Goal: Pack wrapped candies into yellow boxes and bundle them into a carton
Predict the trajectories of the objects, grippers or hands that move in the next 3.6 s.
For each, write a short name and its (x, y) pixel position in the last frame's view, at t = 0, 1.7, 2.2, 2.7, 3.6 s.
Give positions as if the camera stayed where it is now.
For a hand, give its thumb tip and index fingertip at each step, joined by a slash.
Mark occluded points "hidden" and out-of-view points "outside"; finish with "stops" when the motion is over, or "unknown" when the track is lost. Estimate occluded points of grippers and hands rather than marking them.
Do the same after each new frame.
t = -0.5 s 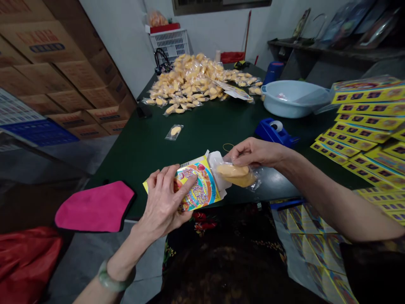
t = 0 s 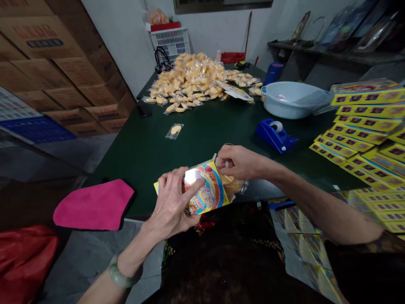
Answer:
yellow printed candy box: (199, 189) (152, 176) (153, 176) (164, 182) (168, 175)
small wrapped yellow candy: (175, 130) (182, 120) (199, 125) stops
long wrapped yellow candy: hidden (184, 147) (208, 115) (178, 101) (175, 173)
oval wrapped yellow candy: hidden hidden (210, 135) (162, 142) (212, 143)
left hand: (193, 205)/(203, 179) (157, 187)/(140, 167) (163, 189)/(139, 168) (175, 193)/(138, 178) (184, 187)/(139, 173)
right hand: (222, 167)/(222, 169) (185, 137)/(181, 133) (204, 119)/(206, 120) (166, 120)/(167, 113) (208, 139)/(213, 132)

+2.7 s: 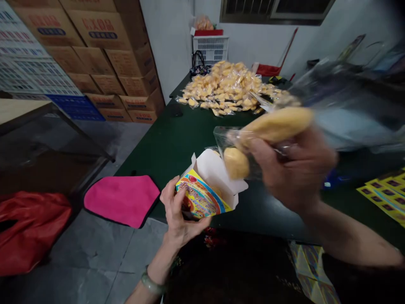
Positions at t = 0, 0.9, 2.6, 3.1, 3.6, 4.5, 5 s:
yellow printed candy box: (204, 194) (210, 189) (218, 190) (171, 199) (203, 191) (220, 200) (229, 195)
long wrapped yellow candy: (277, 125) (213, 186) hidden hidden hidden hidden hidden
oval wrapped yellow candy: (236, 162) (251, 160) (245, 174) (173, 184) (211, 176) hidden hidden
wrapped yellow candy: hidden hidden hidden (232, 179) (273, 159) (224, 179) hidden
left hand: (208, 207)/(186, 187) (221, 204)/(187, 181) (225, 205)/(205, 189) (193, 208)/(157, 193) (210, 207)/(190, 184) (218, 216)/(213, 195) (233, 210)/(226, 187)
right hand: (248, 139)/(254, 133) (249, 155)/(253, 148) (270, 178)/(263, 177) (236, 177)/(230, 163) (258, 169)/(263, 168) (234, 191)/(243, 204) (244, 192)/(242, 174)

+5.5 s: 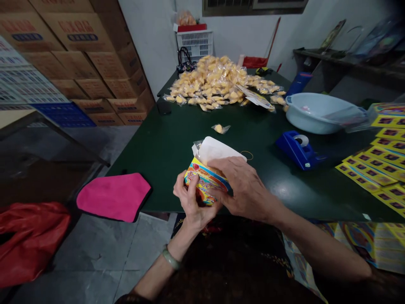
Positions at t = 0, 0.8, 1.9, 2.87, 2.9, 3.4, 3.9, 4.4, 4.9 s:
yellow printed candy box: (208, 180) (193, 213) (196, 186) (192, 183) (192, 183) (196, 185) (208, 187) stops
left hand: (215, 194)/(197, 175) (204, 189)/(196, 171) (205, 199)/(179, 174) (197, 195)/(188, 178) (197, 194)/(189, 178) (201, 190)/(191, 178) (201, 188)/(193, 179) (202, 190)/(194, 180) (192, 183)/(192, 176)
right hand: (210, 186)/(205, 168) (208, 189)/(205, 181) (199, 192)/(200, 177) (192, 194)/(191, 185) (192, 194)/(191, 184) (201, 194)/(197, 180) (242, 169)/(235, 160) (229, 175)/(225, 171) (228, 174)/(222, 162)

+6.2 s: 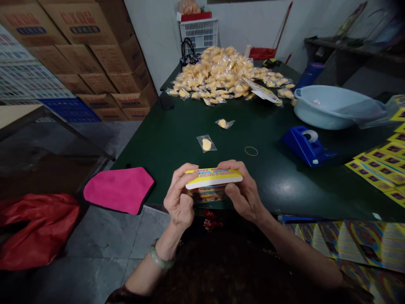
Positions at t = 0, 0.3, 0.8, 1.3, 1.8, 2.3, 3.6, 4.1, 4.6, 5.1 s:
left hand: (188, 198)/(197, 176) (194, 188)/(200, 178) (199, 180)/(204, 172) (198, 179)/(202, 171) (195, 181)/(204, 173) (197, 183)/(206, 179) (196, 186)/(197, 186) (199, 198)/(197, 195) (201, 194)/(197, 194) (217, 203)/(202, 188)
right hand: (229, 186)/(220, 169) (240, 188)/(223, 172) (225, 182)/(221, 172) (227, 179)/(219, 172) (229, 185)/(214, 176) (229, 186)/(216, 178) (232, 187)/(218, 178) (235, 195)/(221, 180) (233, 192)/(222, 182) (230, 197)/(224, 182)

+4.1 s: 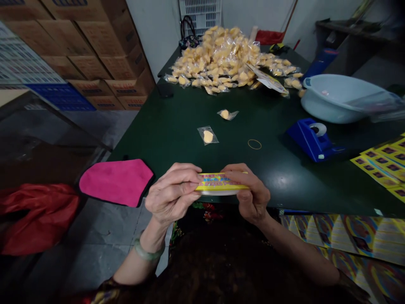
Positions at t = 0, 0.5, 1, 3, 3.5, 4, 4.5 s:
yellow printed candy box: (217, 185) (218, 182) (216, 182) (227, 176) (227, 175) (233, 177) (234, 179)
piece of clear tape: hidden hidden hidden hidden (336, 139) (326, 152) (334, 168)
left hand: (202, 196)/(199, 192) (204, 190)/(200, 191) (221, 200)/(205, 184) (225, 175)/(224, 168) (225, 172)/(224, 168) (225, 172)/(229, 169) (234, 173)/(233, 172)
right hand: (240, 192)/(226, 176) (239, 189)/(227, 177) (234, 193)/(229, 178) (331, 135)/(329, 140) (341, 139)/(343, 141) (328, 149)/(326, 153) (326, 164)/(323, 172)

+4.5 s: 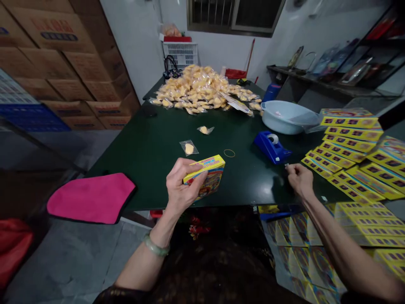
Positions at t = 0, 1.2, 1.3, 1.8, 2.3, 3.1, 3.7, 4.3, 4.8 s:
yellow printed candy box: (206, 176) (208, 176) (208, 177) (207, 169) (206, 172) (206, 173) (206, 175) (229, 192) outside
piece of clear tape: (287, 166) (214, 177) (215, 177) (212, 171) (209, 174) hidden hidden hidden hidden
left hand: (207, 172)/(204, 170) (209, 180)/(207, 172) (208, 181)/(208, 171) (200, 185)/(216, 168) (201, 180)/(213, 162) (202, 179)/(211, 163) (206, 175)/(204, 165) (220, 169)/(207, 155) unknown
right hand: (281, 164)/(281, 171) (213, 177)/(216, 195) (213, 177)/(217, 195) (210, 173)/(212, 188) (209, 176)/(209, 187) (206, 185)/(214, 198) (218, 191)/(221, 189) (251, 205)/(251, 196) outside

